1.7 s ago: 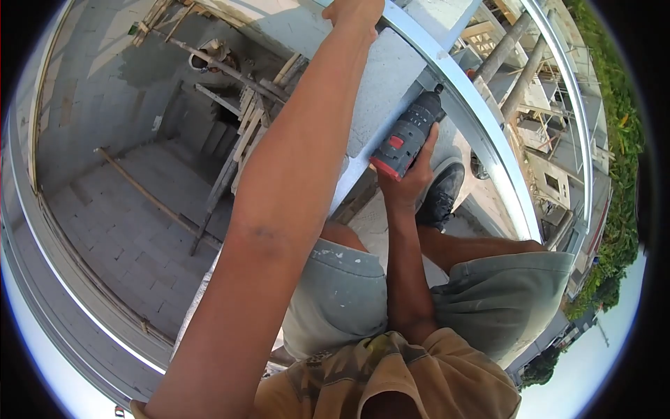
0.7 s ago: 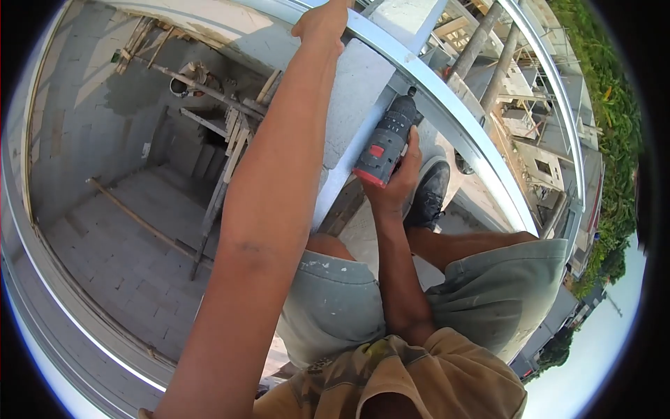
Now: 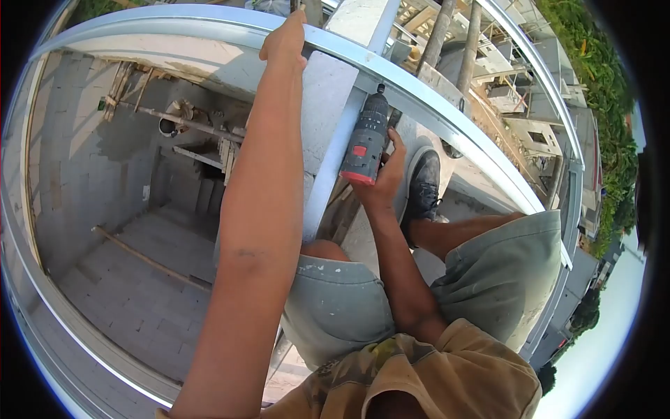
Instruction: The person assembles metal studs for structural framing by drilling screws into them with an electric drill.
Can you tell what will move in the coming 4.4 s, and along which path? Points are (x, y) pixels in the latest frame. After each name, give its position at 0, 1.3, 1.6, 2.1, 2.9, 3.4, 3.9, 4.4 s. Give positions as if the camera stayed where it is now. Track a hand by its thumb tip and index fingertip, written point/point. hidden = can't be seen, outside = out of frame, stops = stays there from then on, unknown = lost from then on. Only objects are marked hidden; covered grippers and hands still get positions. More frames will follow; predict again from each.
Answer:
gray and red cordless drill: (366, 139) (380, 137) (387, 170) (427, 169) (464, 104) (452, 117) (452, 143) (381, 186)
small self-drilling screw: hidden hidden hidden hidden outside (427, 10) (421, 54) (386, 112)
left hand: (300, 18)/(297, 30) (301, 20)/(300, 30) (298, 14)/(292, 35) outside/(413, 38) outside outside/(435, 6) outside (255, 33)/(287, 29)
right hand: (350, 155)/(390, 130) (367, 158)/(400, 123) (382, 186)/(409, 155) (420, 169)/(454, 134) (423, 137)/(416, 80) (433, 149)/(409, 103) (439, 172)/(418, 127) (391, 179)/(377, 171)

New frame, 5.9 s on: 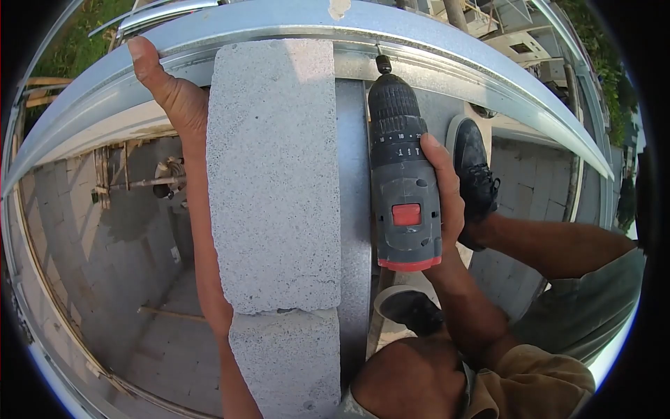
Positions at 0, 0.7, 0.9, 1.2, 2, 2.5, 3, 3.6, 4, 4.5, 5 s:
gray and red cordless drill: (403, 176) (384, 175) (384, 175) (385, 176) (392, 173) (395, 165) (389, 154) (477, 245) hidden hidden hidden
left hand: (131, 54)/(191, 28) (130, 38)/(182, 19) (130, 36)/(181, 16) (129, 28)/(175, 10) (137, 26)/(174, 13) (138, 23)/(187, 30) (128, 58)/(202, 30) (267, 104)/(209, 109) (358, 158)/(243, 76) (334, 137)/(145, 62) unknown
right hand: (372, 211)/(420, 131) (359, 207)/(404, 125) (357, 208)/(403, 124) (358, 214)/(402, 125) (367, 208)/(406, 121) (372, 205)/(410, 115) (376, 193)/(404, 103) (507, 240)/(440, 212) unknown

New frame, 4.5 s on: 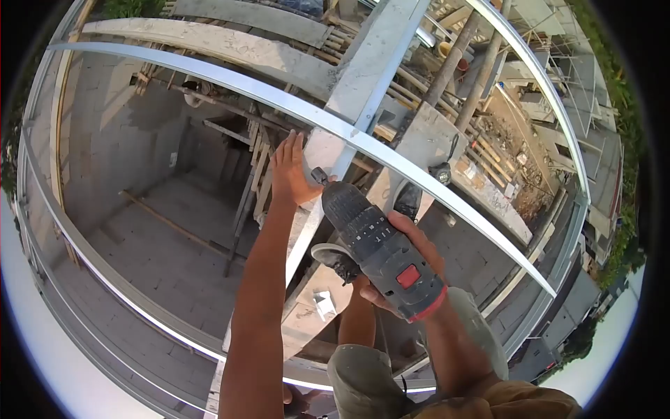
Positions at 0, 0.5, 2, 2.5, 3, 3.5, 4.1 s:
gray and red cordless drill: (379, 249) (340, 407) outside outside outside outside outside
left hand: (329, 174)/(301, 136) (302, 372)/(343, 374) outside outside outside unknown
right hand: (362, 293)/(388, 217) outside/(348, 402) outside outside outside outside outside/(531, 401)

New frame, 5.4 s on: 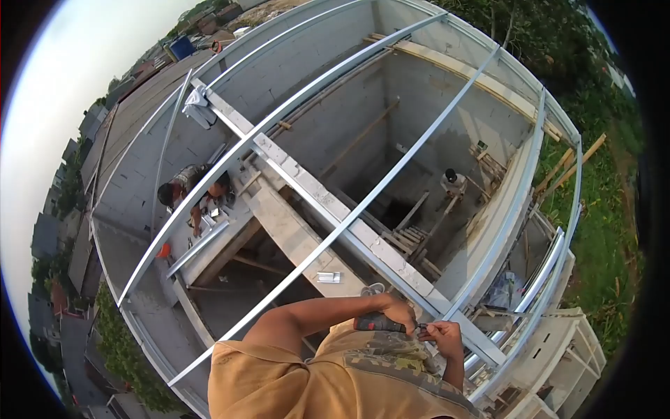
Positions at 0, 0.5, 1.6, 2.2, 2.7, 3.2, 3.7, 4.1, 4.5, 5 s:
gray and red cordless drill: (381, 324) (388, 327) (440, 302) (428, 308) (428, 313) stops
small self-drilling screw: (427, 329) (427, 324) (460, 297) hidden hidden hidden hidden hidden hidden hidden
left hand: (408, 336)/(405, 332) (420, 331)/(408, 333) (456, 302)/(449, 301) (413, 304)/(431, 307) (418, 307)/(432, 313) stops
right hand: (428, 326)/(424, 327) (433, 318)/(425, 321) (444, 307)/(442, 295) (418, 301)/(431, 315) (420, 306)/(431, 317) stops

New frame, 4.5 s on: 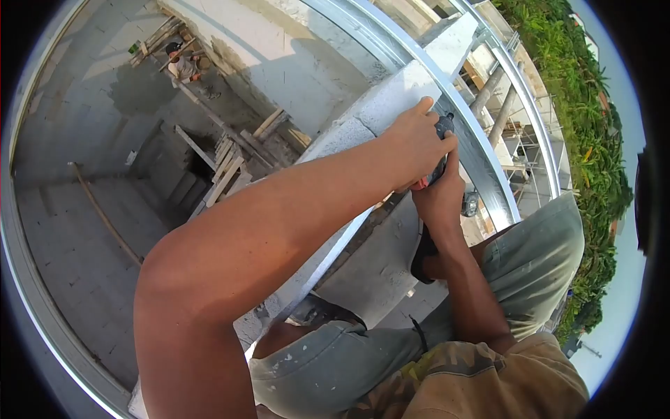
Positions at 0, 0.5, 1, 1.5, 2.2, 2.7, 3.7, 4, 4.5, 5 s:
gray and red cordless drill: (440, 152) (440, 156) (440, 160) (442, 159) (441, 175) (441, 176) (444, 155) (434, 197) (443, 365) (388, 401)
left hand: (401, 181)/(446, 135) (413, 181)/(442, 140) (417, 180)/(440, 143) (414, 181)/(435, 148) (419, 177)/(439, 151) (419, 177)/(437, 153) (423, 170)/(443, 136) (475, 228)/(473, 204) (282, 417)/outside (283, 375)/(290, 370)
right hand: (407, 174)/(451, 136) (410, 179)/(450, 135) (408, 179)/(448, 138) (409, 179)/(445, 139) (409, 180)/(447, 139) (410, 179)/(447, 137) (417, 176)/(451, 131) (419, 245)/(433, 192) (453, 398)/(434, 335) outside/(394, 398)

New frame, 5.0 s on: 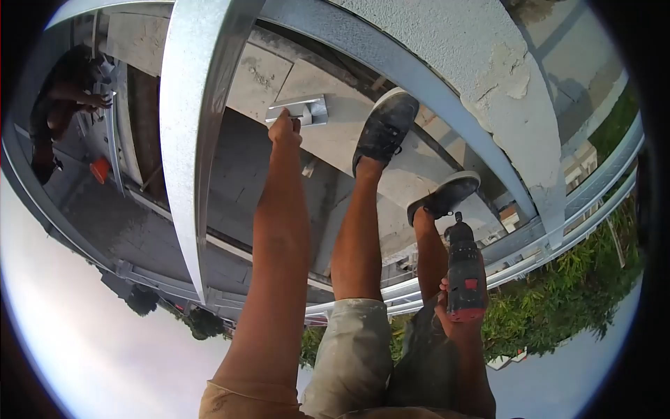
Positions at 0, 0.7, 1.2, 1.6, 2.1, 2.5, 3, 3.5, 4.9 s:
gray and red cordless drill: (465, 274) (407, 187) (397, 169) (403, 167) (402, 177) stops
short metal channel bracket: (296, 114) (313, 166) (353, 145) (378, 154) (390, 193) (375, 243) (324, 165) (330, 137) (315, 17)
left hand: (280, 107)/(283, 111) (307, 161)/(307, 159) (364, 161)/(356, 163) (383, 173)/(376, 178) (389, 201)/(388, 195) (359, 242)/(326, 196) (323, 177)/(302, 121) (268, 143)/(310, 108) (318, 17)/(323, 29)
right hand: (441, 307)/(456, 274) (417, 206)/(418, 174) (397, 190)/(415, 164) (394, 190)/(415, 166) (416, 222)/(432, 168) (379, 280)/(382, 185) (379, 251)/(393, 199) (414, 224)/(436, 169) (403, 318)/(412, 301)

